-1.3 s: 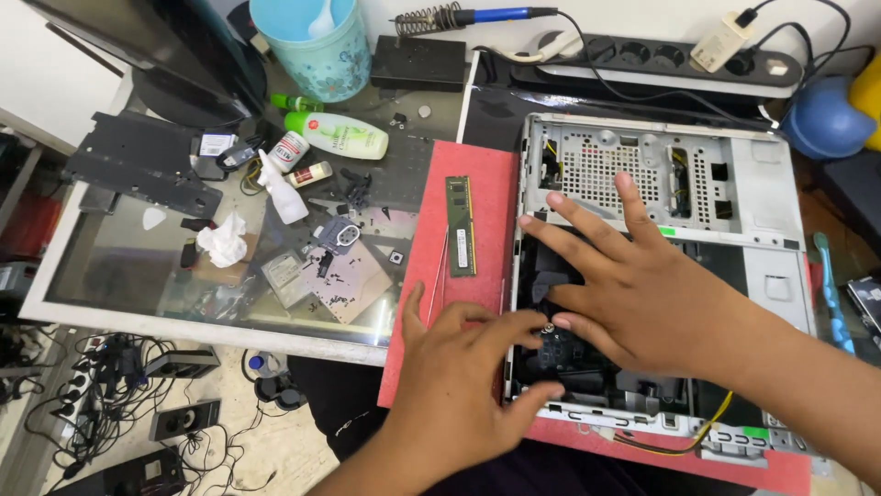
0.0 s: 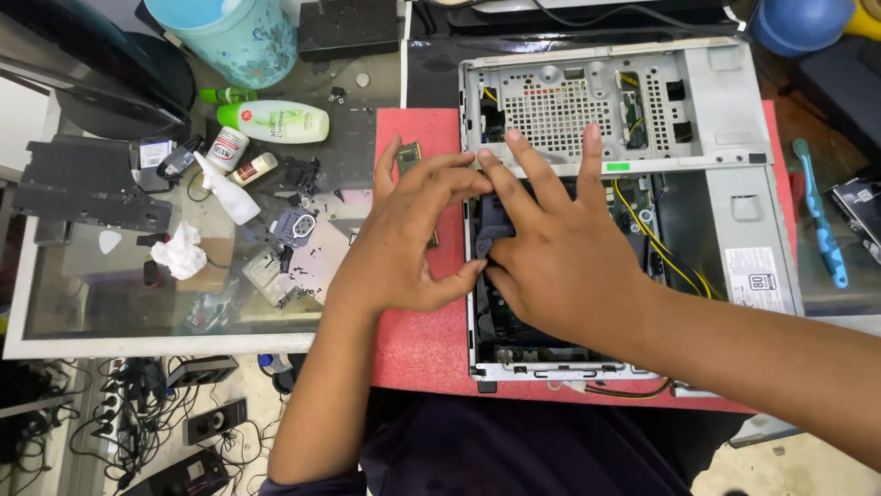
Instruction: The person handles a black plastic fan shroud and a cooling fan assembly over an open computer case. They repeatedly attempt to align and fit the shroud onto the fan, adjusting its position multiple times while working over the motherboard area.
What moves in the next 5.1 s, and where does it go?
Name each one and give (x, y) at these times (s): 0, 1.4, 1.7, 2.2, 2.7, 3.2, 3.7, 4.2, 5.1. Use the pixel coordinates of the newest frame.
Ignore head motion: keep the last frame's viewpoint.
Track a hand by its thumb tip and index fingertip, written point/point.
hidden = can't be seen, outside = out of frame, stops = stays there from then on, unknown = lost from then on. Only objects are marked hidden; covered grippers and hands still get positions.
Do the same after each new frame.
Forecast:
black plastic fan shroud: (498, 234) (613, 262) (613, 261) (608, 267) (608, 268) (599, 266) (599, 258) (604, 257) (606, 247)
left hand: (484, 265)/(486, 190) (493, 247)/(496, 186) (499, 244)/(492, 209) (492, 243)/(487, 206) (497, 253)/(493, 210) (491, 242)/(492, 211) (490, 241)/(489, 211) (494, 241)/(496, 222) (486, 233)/(486, 200)
right hand: (488, 265)/(515, 264) (633, 343)/(594, 202) (644, 329)/(595, 190) (636, 339)/(613, 204) (644, 347)/(616, 218) (639, 347)/(616, 216) (637, 342)/(622, 215) (640, 348)/(628, 223) (642, 329)/(627, 207)

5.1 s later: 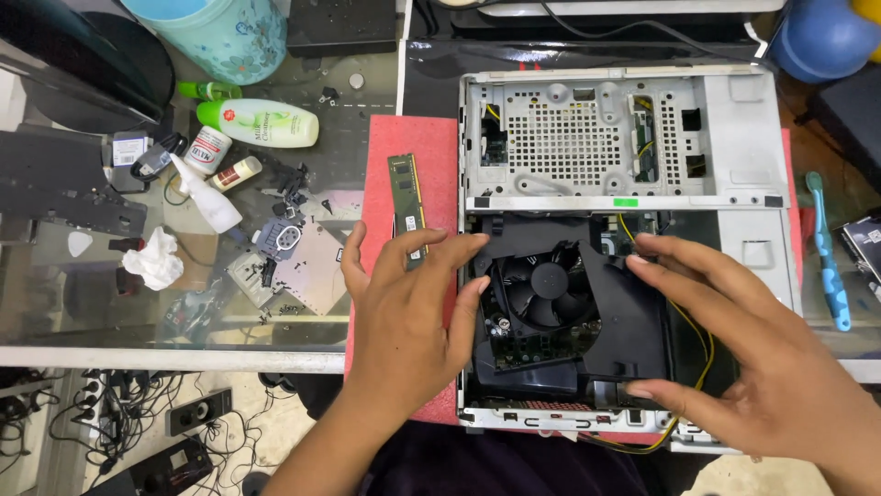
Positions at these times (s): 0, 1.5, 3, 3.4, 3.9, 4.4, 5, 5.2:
left hand: (477, 278)/(480, 244) (490, 272)/(482, 246) (494, 295)/(491, 257) (457, 309)/(460, 269) (502, 404)/(473, 263) (517, 391)/(484, 248) (524, 392)/(489, 252) (519, 388)/(489, 254)
right hand: (638, 389)/(631, 259) (638, 399)/(636, 270) (644, 401)/(663, 245) (642, 399)/(635, 263) (640, 393)/(631, 262) (640, 404)/(638, 276) stops

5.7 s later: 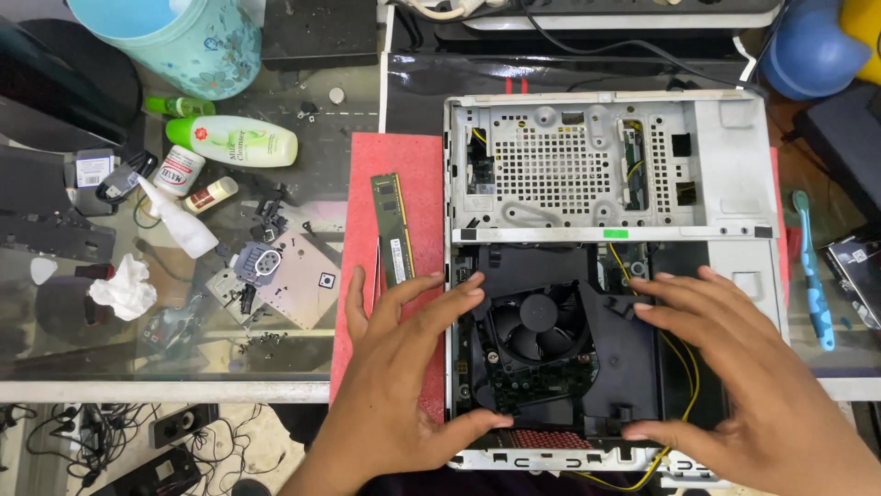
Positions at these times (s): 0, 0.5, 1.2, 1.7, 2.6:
black plastic fan shroud: (603, 342) (598, 340) (598, 348) (615, 353) (661, 416)
left hand: (511, 425)/(477, 299) (503, 423)/(471, 294) (505, 427)/(468, 300) (517, 456)/(475, 309) (498, 495)/(498, 364)
right hand: (628, 437)/(630, 306) (631, 447)/(631, 300) (629, 453)/(637, 298) (652, 465)/(663, 303) outside/(764, 391)

